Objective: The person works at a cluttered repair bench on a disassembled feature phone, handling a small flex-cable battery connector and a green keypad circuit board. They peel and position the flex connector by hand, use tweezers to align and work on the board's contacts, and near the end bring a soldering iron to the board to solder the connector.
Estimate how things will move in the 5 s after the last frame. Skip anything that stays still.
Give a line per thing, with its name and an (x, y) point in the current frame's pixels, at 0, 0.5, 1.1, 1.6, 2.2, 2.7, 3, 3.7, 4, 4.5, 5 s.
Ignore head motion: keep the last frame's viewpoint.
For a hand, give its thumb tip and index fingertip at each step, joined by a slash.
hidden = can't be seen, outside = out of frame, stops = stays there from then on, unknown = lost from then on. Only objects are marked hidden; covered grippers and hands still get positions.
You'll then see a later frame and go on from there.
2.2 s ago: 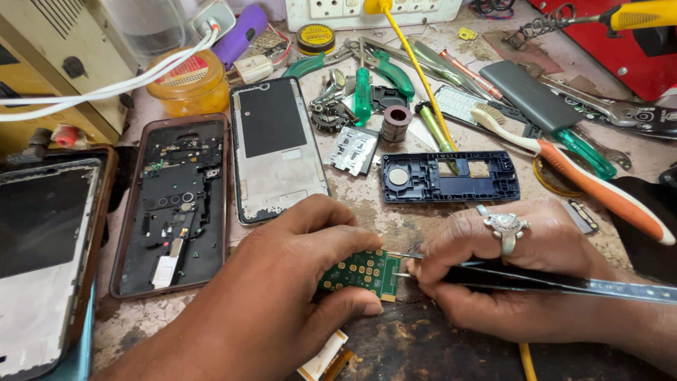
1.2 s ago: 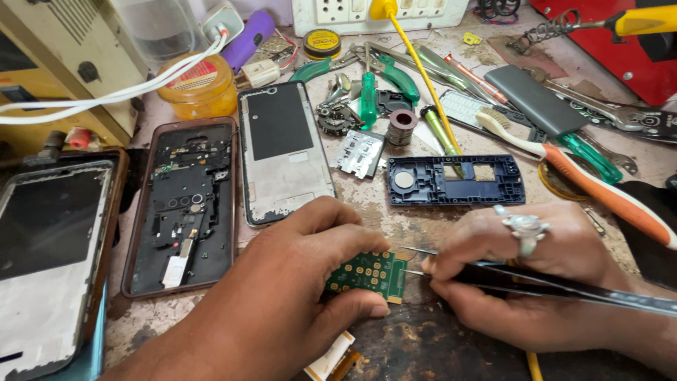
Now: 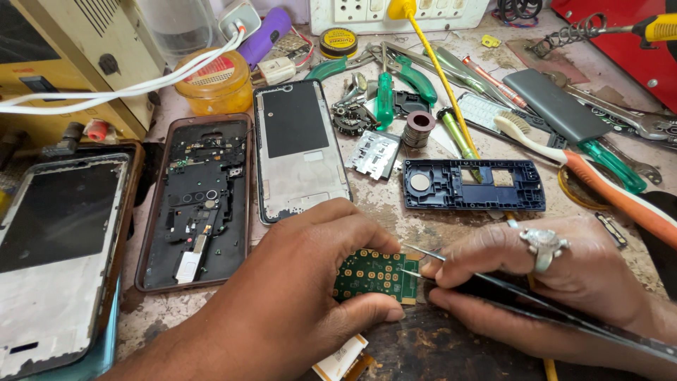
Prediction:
black metal tweezers: (540, 305) (585, 206) (494, 184) (570, 171) (399, 225) (349, 228) (305, 350) (378, 323) (377, 325) stops
white module with orange flex cable: (341, 359) (341, 359) (329, 331) (351, 325) (361, 327) (371, 325) (372, 318) (353, 318) stops
left hand: (395, 319)/(386, 252) (405, 326)/(393, 237) (351, 380)/(361, 321) (373, 378)/(368, 328) (433, 333)/(421, 183) (402, 284)/(402, 253) (386, 347)/(386, 307) outside/(360, 356) outside/(361, 354) outside/(365, 347) (364, 378)/(364, 345)
right hand: (445, 304)/(451, 279) (498, 225)/(492, 212) (457, 232)/(558, 245) (505, 213)/(489, 212) (411, 333)/(415, 263) (437, 332)/(408, 322) (438, 342)/(413, 327) (414, 339)/(415, 333) stops

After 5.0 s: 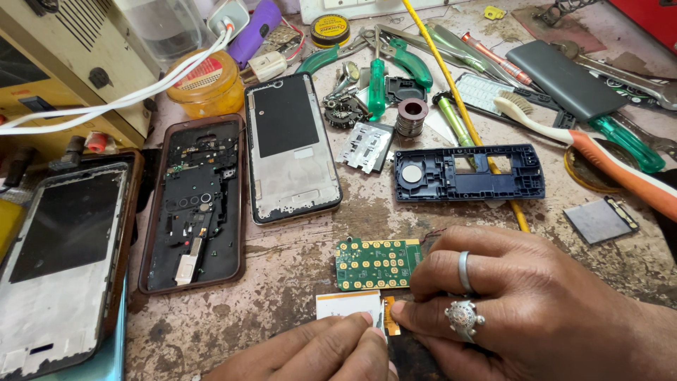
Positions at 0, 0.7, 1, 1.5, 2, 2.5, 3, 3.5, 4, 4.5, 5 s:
left hand: (369, 367)/(367, 336) (372, 357)/(367, 331) (365, 358)/(366, 336) (361, 362)/(367, 339) (371, 365)/(374, 334) (376, 360)/(371, 326) (374, 357)/(367, 326) (356, 368)/(371, 335) outside/(370, 359) outside/(374, 353) outside/(366, 361)
right hand: (413, 331)/(415, 328) (413, 333)/(409, 326) (414, 333)/(410, 327) (413, 329)/(412, 326) (411, 329)/(410, 327) (415, 334)/(415, 329) (413, 335)/(417, 328) (421, 337)/(410, 326) (508, 199)/(501, 177) (436, 338)/(407, 325) (438, 340)/(407, 325)

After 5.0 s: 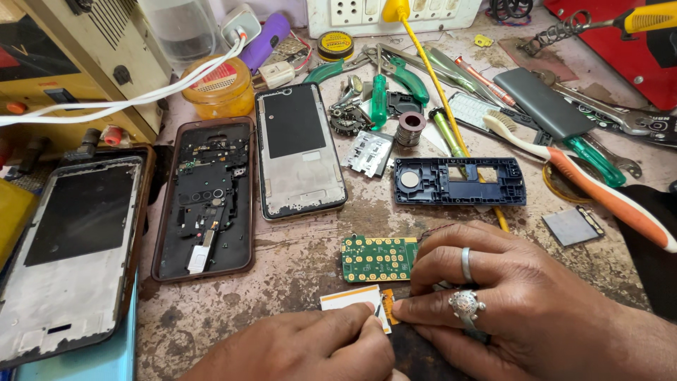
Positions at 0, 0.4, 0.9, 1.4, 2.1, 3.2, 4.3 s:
yellow soldering iron: (642, 19) (642, 19) (642, 19) (642, 19) (642, 19) (653, 50) hidden
left hand: outside/(360, 355) (346, 360)/(368, 333) (341, 365)/(366, 339) (341, 368)/(364, 340) (354, 366)/(364, 343) (385, 380)/(370, 356) (377, 359)/(364, 346)
right hand: (429, 333)/(401, 319) (426, 334)/(400, 321) (424, 338)/(399, 322) (423, 337)/(398, 318) (482, 246)/(477, 217) (533, 185)/(573, 129) unknown

